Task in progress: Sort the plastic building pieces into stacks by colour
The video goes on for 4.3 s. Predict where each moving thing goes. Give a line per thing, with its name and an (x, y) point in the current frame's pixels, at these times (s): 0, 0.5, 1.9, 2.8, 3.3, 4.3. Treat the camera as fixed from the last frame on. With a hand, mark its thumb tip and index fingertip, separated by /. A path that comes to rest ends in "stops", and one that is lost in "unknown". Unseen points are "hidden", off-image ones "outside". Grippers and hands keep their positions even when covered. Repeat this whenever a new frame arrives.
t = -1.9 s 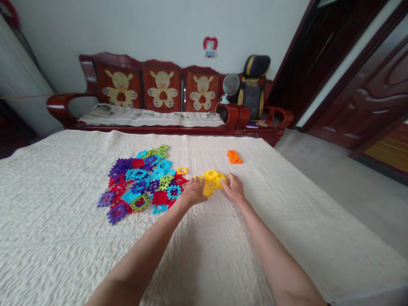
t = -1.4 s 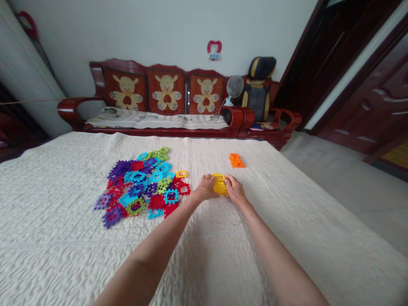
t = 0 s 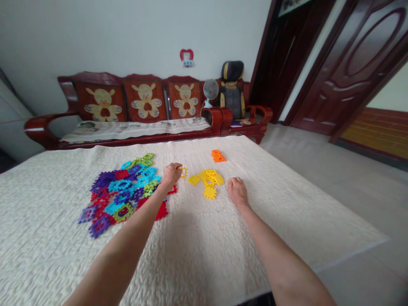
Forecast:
solid yellow toothed tile: (218, 178) (218, 178) (226, 177) (230, 173) (227, 169) (227, 167)
left hand: (180, 170)/(182, 167) (192, 173)/(197, 171) (190, 171)/(194, 169) stops
right hand: (231, 182)/(227, 184) (231, 181)/(228, 182) (232, 174)/(226, 173) (231, 176)/(231, 174) (227, 172)/(229, 169) (217, 175)/(211, 172)

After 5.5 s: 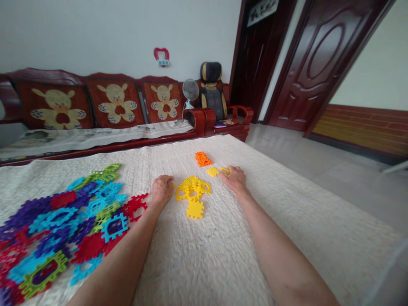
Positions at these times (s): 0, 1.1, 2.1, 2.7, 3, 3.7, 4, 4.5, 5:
yellow cut-out tile: (224, 171) (212, 171) (215, 173) (214, 174) (214, 174) (214, 174) (214, 174) hidden hidden
yellow open-frame piece: (206, 187) (206, 187) (206, 187) (206, 187) (207, 186) (209, 188) (210, 186) (218, 171) (218, 172)
right hand: (222, 172)/(227, 169) (212, 174)/(213, 167) (214, 176)/(214, 169) (209, 182)/(205, 174) (205, 193)/(200, 184) (208, 184)/(214, 187) (207, 193)/(210, 185) (219, 172)/(222, 166) (217, 175)/(219, 170)

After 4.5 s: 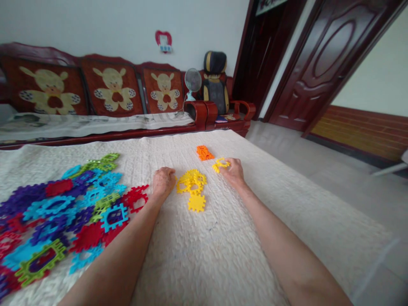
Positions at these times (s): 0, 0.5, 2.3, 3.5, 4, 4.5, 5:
solid yellow square tile: (197, 203) (197, 203) (198, 196) (220, 167) stops
left hand: (169, 174)/(175, 173) (170, 174)/(175, 173) (164, 184)/(171, 177) stops
right hand: (221, 167)/(224, 161) (218, 170)/(221, 165) (199, 205)/(199, 191) (218, 172)/(223, 163) (217, 169)/(222, 161) (209, 176)/(206, 166) (204, 185)/(198, 174)

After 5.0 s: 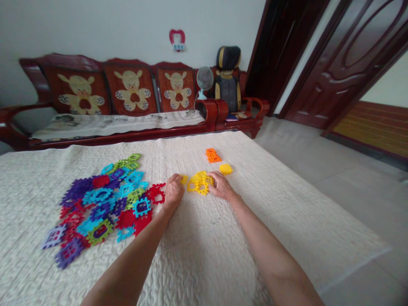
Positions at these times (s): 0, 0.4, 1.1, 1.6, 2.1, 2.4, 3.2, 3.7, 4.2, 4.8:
yellow window tile: (208, 180) (219, 186) (226, 169) (226, 169) (226, 169) (226, 169) (226, 169) hidden hidden hidden
yellow toothed tile: hidden (203, 176) (203, 176) (203, 176) (201, 177) (210, 176) (222, 184) (226, 170) stops
right hand: (211, 186)/(206, 176) (221, 191)/(219, 179) (225, 173)/(227, 163) (219, 178)/(216, 170) (207, 179)/(198, 175) (214, 178)/(208, 171) (219, 187)/(225, 181) (226, 177)/(230, 167) (225, 177)/(230, 167) (222, 171)/(229, 165)

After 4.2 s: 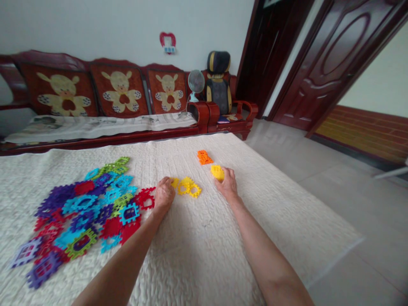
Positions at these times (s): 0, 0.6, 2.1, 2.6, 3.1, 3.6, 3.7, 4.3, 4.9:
yellow open-frame piece: (194, 190) (194, 190) (195, 188) (204, 186) (205, 186) (217, 170) stops
right hand: (216, 179)/(221, 168) (213, 172)/(220, 166) (198, 193)/(197, 183) (205, 191)/(205, 185) (204, 189)/(203, 180) (218, 178)/(223, 168) (217, 178)/(222, 168) (197, 196)/(193, 185) (196, 192)/(200, 183)

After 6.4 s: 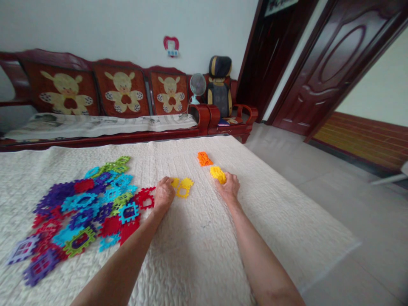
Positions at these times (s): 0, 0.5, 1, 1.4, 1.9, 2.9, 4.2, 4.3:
yellow tile with oval hole: (183, 192) (183, 192) (189, 196) (193, 191) (201, 194) (217, 174) stops
right hand: (217, 179)/(223, 174) (194, 193)/(191, 182) (186, 203)/(188, 190) (195, 189)/(192, 193) (196, 188)/(203, 186) (218, 183)/(223, 171) (217, 181)/(221, 169) (216, 180)/(221, 168)

